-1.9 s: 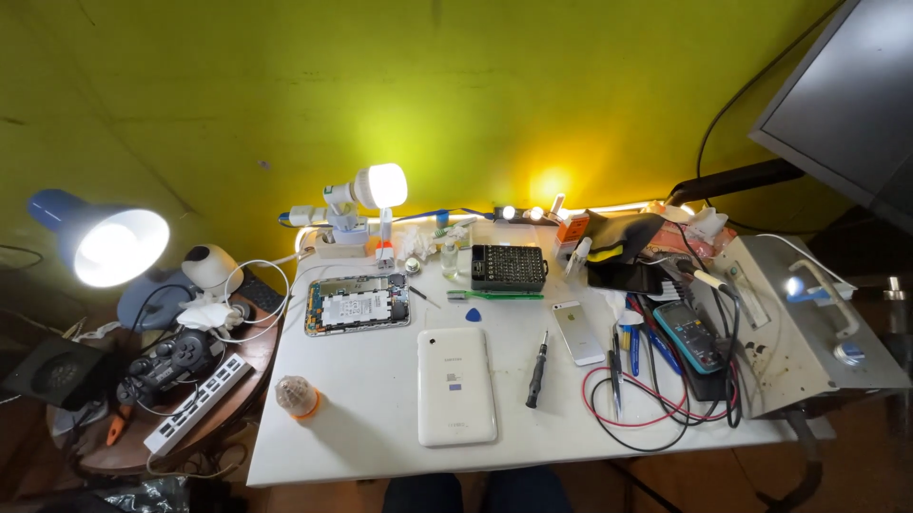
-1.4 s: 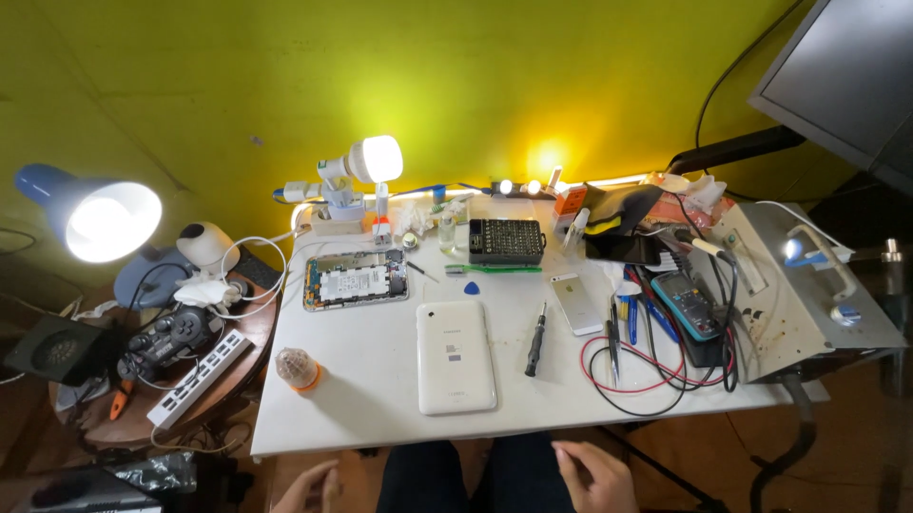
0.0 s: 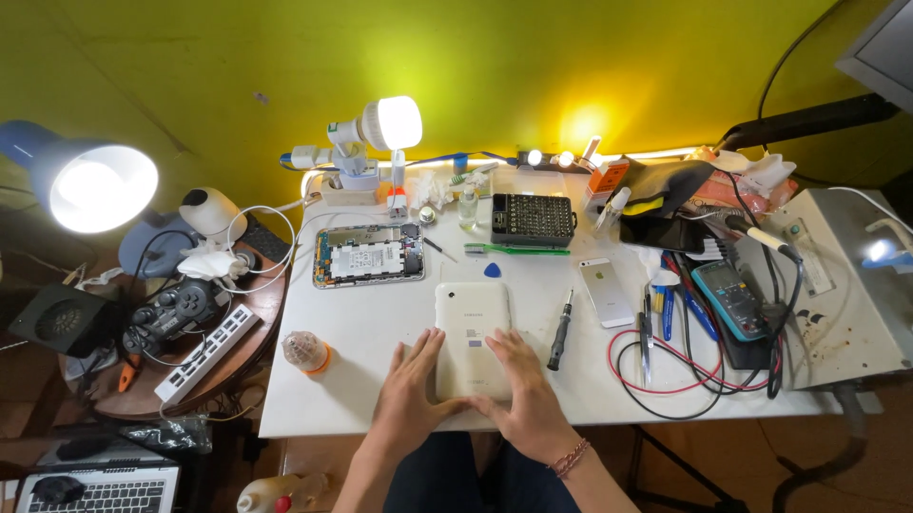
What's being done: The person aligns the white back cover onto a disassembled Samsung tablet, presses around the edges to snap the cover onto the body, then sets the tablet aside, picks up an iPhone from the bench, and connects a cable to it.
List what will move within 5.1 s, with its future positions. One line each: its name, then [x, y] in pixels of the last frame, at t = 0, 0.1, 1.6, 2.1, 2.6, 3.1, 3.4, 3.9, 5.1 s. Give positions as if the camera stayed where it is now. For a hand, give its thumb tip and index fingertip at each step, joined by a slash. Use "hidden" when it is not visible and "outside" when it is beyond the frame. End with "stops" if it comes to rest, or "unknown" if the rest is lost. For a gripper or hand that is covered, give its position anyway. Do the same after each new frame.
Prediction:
white tablet back cover: [474, 342] [470, 340] [487, 342] [473, 313] [474, 308] [478, 332] [476, 337] [481, 312] [475, 335]
left hand: [471, 403]/[439, 333] [473, 399]/[440, 331] [427, 329]/[420, 315] [425, 346]/[414, 348] [427, 344]/[419, 338] [407, 348]/[413, 341] [409, 339]/[415, 335] [431, 354]/[424, 348] [399, 339]/[394, 333]
right hand: [470, 396]/[486, 340] [466, 382]/[484, 335] [520, 337]/[515, 317] [527, 320]/[528, 303] [531, 315]/[528, 298] [531, 340]/[528, 327] [536, 339]/[537, 348] [540, 323]/[547, 309] [477, 388]/[478, 308]

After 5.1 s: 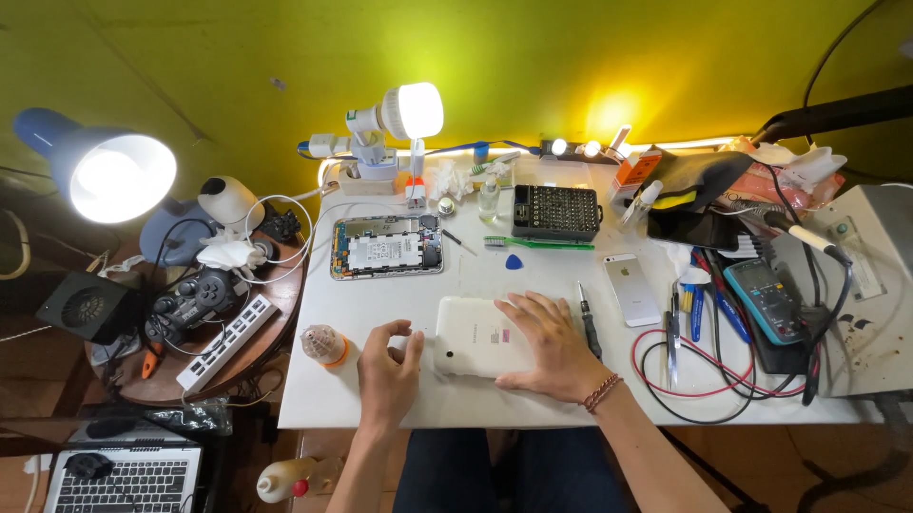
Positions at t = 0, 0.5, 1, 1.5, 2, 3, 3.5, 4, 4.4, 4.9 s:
white tablet back cover: [499, 338] [504, 334] [504, 334] [504, 334] [504, 334] [504, 334] [504, 334] [504, 334] [499, 337] [533, 320]
opened tablet body with exposed battery: [387, 247] [387, 247] [387, 247] [387, 247] [387, 247] [402, 260] [488, 320] [448, 350] [420, 350] [420, 342]
black-handled precision screwdriver: [589, 325] [604, 305] [611, 295] [635, 276] [635, 291] stops
silver iPhone: [631, 289] [631, 289] [631, 289] [656, 269] stops
left hand: [417, 334]/[411, 328] [426, 340]/[418, 331] [432, 340]/[427, 336] [430, 340]/[428, 337] [395, 295]/[385, 284] [360, 283]/[334, 285] [435, 340]/[467, 334] [423, 355]/[432, 336] [385, 352]/[391, 355] [378, 349]/[402, 330]
right hand: [496, 385]/[498, 304] [557, 310]/[557, 287] [613, 306]/[612, 298] [636, 284]/[634, 283] [452, 285]/[459, 255] [453, 261]/[468, 237] [528, 259]/[535, 250] [494, 326]/[498, 277] [493, 390]/[488, 311] [520, 374]/[530, 278]

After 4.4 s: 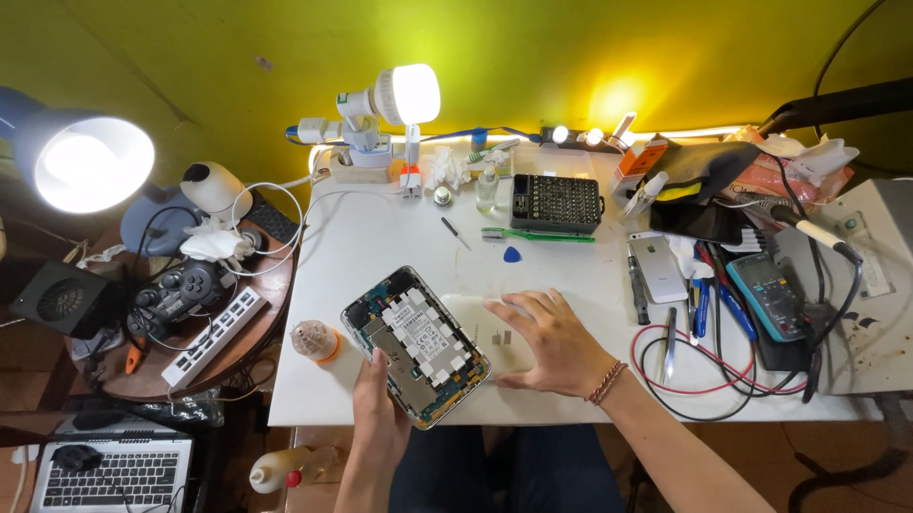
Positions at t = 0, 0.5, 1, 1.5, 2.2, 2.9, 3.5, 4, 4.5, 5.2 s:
white tablet back cover: [499, 339] [535, 320] [565, 310] [566, 322] [565, 323] [559, 312] [537, 288] [534, 285] [543, 281] [580, 274]
opened tablet body with exposed battery: [415, 346] [416, 338] [476, 333] [498, 333] [497, 338] [499, 336] [501, 325] [505, 323] stops
left hand: [379, 348]/[386, 350] [372, 346]/[397, 325] [411, 347]/[459, 313] [436, 341]/[477, 309] [444, 343]/[476, 313] [476, 356]/[480, 333] [492, 385]/[494, 363] [516, 392]/[499, 369] [523, 393]/[502, 368] [520, 399]/[497, 372]
right hand: [491, 387]/[486, 305] [518, 370]/[530, 271] [554, 344]/[555, 267] [565, 346]/[542, 278] [563, 346]/[542, 282] [556, 337]/[539, 281] [534, 325]/[532, 263] [529, 323]/[535, 261] [540, 318]/[543, 254] [573, 300]/[572, 243]

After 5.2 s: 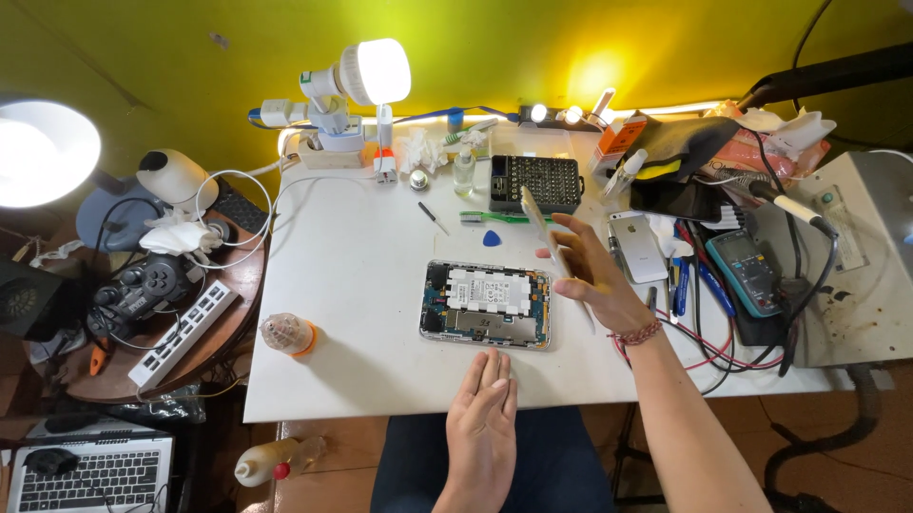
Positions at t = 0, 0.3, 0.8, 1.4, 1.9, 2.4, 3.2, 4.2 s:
white tablet back cover: [555, 256] [606, 260] [546, 341] [487, 319] [490, 305] [490, 308] [534, 338] [513, 298]
left hand: [501, 384]/[480, 357] [443, 385]/[445, 366] [514, 404]/[522, 384] [432, 300]/[419, 283] [455, 303]/[430, 271] [497, 365]/[444, 329] [513, 399]/[487, 371] [473, 388]/[431, 292]
right hand: [553, 283]/[551, 224] [618, 285]/[606, 211] [537, 355]/[589, 272] [544, 339]/[554, 319] [532, 330]/[557, 304] [530, 274]/[535, 268] [528, 268]/[525, 261] [484, 333]/[536, 249]

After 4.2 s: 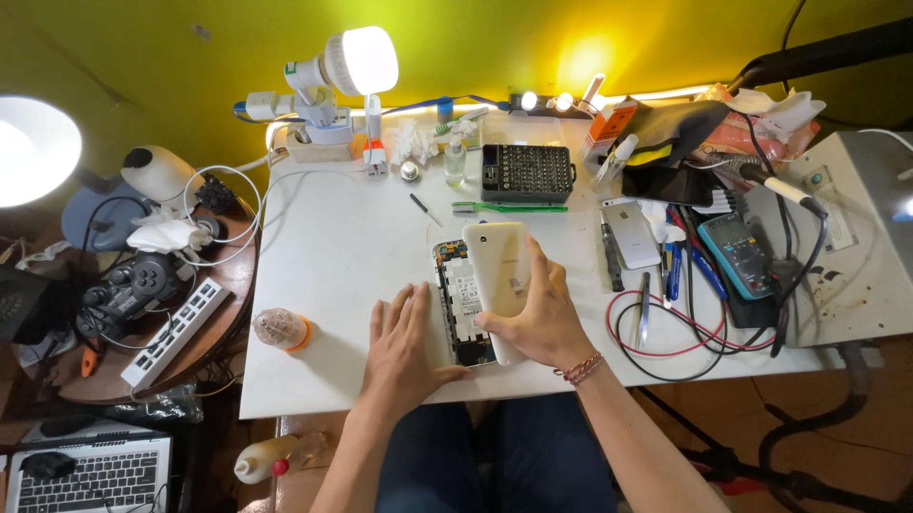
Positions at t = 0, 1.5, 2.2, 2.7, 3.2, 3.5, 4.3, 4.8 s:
white tablet back cover: [506, 288] [517, 294] [522, 272] [508, 272] [470, 277] stops
left hand: [468, 379]/[425, 285] [444, 330]/[398, 260] [434, 354]/[395, 298] [422, 344]/[402, 299] [395, 300]/[398, 271] [407, 293]/[404, 265] [411, 298]/[410, 268] [411, 297]/[410, 269]
right hand: [478, 323]/[528, 238] [521, 349]/[508, 250] [527, 325]/[521, 226] [522, 329]/[507, 233] [491, 324]/[472, 243] [491, 325]/[470, 245] [489, 329]/[467, 247] [490, 333]/[467, 249]

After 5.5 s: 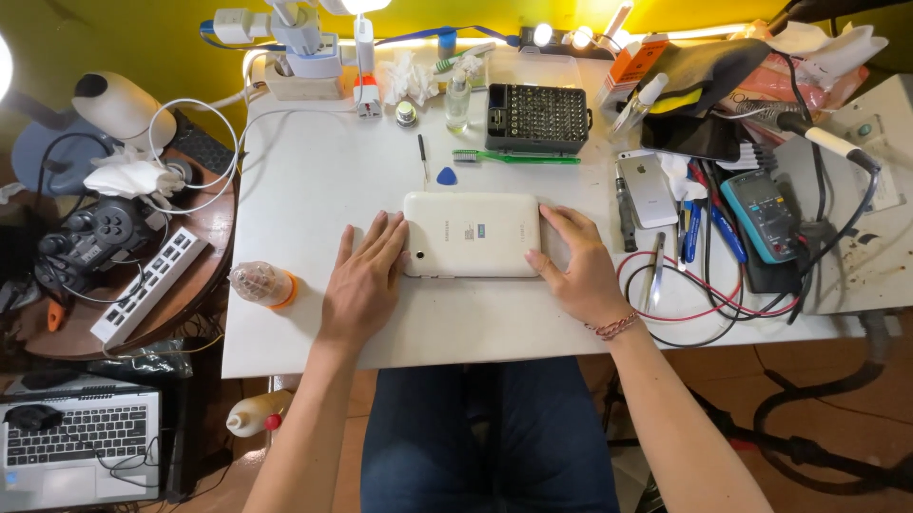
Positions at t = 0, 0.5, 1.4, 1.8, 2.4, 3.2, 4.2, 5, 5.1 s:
white tablet back cover: [472, 235] [473, 235] [473, 234] [473, 234] [474, 236] [473, 235] [472, 235] [469, 253] [469, 251]
left hand: [410, 253]/[408, 219] [411, 252]/[409, 219] [409, 255]/[415, 220] [408, 256]/[417, 223] [408, 256]/[418, 225] [423, 236]/[421, 210] [419, 238]/[415, 204] [443, 266]/[409, 219] [444, 268]/[409, 227]
right hand: [529, 254]/[544, 210] [522, 265]/[552, 202] [519, 263]/[531, 214] [519, 261]/[531, 215] [516, 263]/[517, 210] [501, 242]/[508, 201] [487, 249]/[503, 199] [483, 269]/[492, 201] [483, 267]/[492, 198]

